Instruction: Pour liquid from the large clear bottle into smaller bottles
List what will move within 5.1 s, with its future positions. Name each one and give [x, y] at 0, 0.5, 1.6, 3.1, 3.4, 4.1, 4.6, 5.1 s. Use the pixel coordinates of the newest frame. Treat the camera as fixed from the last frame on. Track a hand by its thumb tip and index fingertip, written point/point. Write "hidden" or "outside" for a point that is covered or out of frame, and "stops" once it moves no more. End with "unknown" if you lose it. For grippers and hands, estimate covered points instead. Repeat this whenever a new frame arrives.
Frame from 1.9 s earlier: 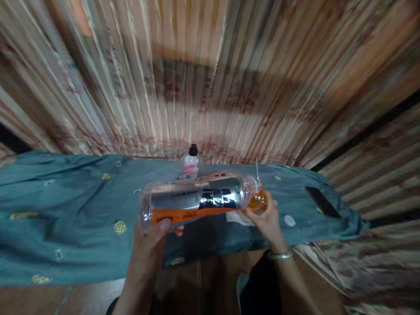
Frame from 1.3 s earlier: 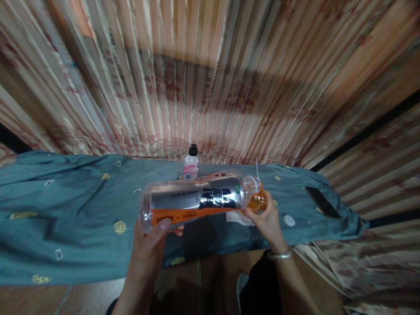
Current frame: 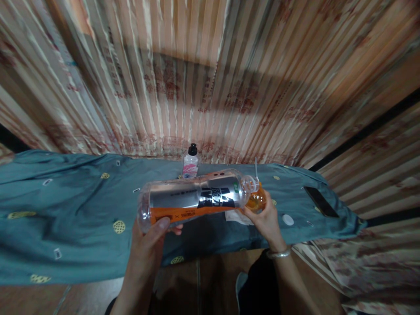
left hand: [168, 214]/[169, 204] [168, 214]/[170, 206] [168, 212]/[170, 204] [169, 215]/[161, 192] [168, 216]/[158, 195] [164, 217]/[154, 207] [164, 218]/[160, 200] [162, 218]/[155, 195]

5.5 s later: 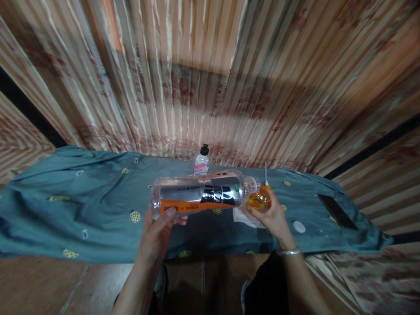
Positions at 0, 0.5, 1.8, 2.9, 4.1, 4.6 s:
left hand: [175, 207]/[170, 188] [175, 205]/[169, 186] [177, 202]/[176, 202] stops

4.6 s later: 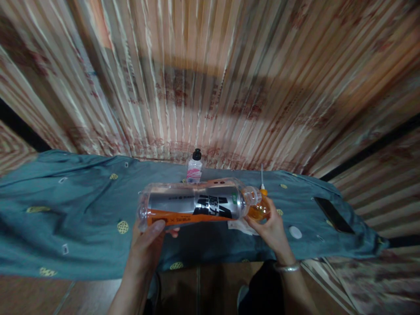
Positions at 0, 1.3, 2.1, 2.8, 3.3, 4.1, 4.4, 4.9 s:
left hand: [166, 218]/[164, 217] [166, 219]/[163, 211] [166, 218]/[163, 218] [164, 219]/[164, 200] [166, 218]/[163, 197] [165, 219]/[164, 216] stops

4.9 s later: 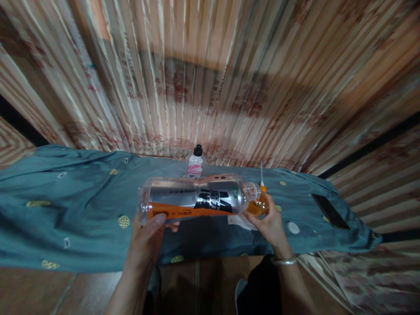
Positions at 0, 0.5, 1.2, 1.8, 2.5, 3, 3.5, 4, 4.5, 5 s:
left hand: [167, 211]/[165, 208] [167, 211]/[164, 208] [166, 211]/[163, 206] [167, 212]/[163, 208] [166, 211]/[163, 207] [167, 211]/[164, 196] [166, 211]/[164, 208] [170, 214]/[169, 199] [170, 214]/[169, 192] [166, 212]/[165, 189]

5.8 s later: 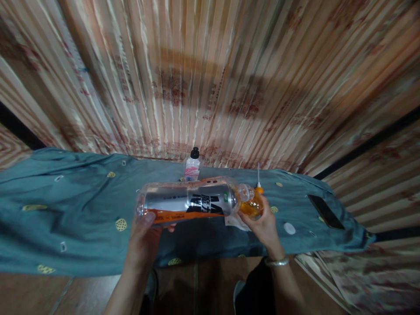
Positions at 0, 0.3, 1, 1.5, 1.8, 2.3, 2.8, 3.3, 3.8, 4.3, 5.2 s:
left hand: [156, 210]/[160, 193] [156, 209]/[161, 201] [156, 209]/[163, 203] [156, 209]/[162, 208] [156, 209]/[162, 203] [157, 210]/[157, 186] [157, 211]/[157, 187] [153, 212]/[152, 186] stops

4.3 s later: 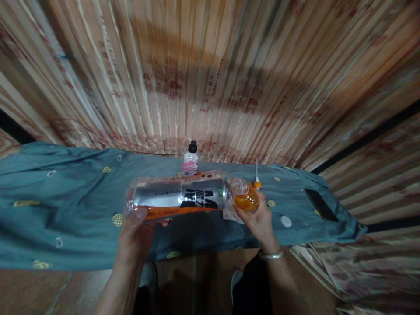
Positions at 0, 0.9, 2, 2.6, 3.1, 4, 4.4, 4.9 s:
left hand: [147, 207]/[145, 181] [146, 208]/[145, 183] [145, 208]/[146, 183] [149, 209]/[153, 200] [147, 209]/[151, 202] [149, 209]/[149, 198] [149, 209]/[151, 201] [150, 210]/[153, 199]

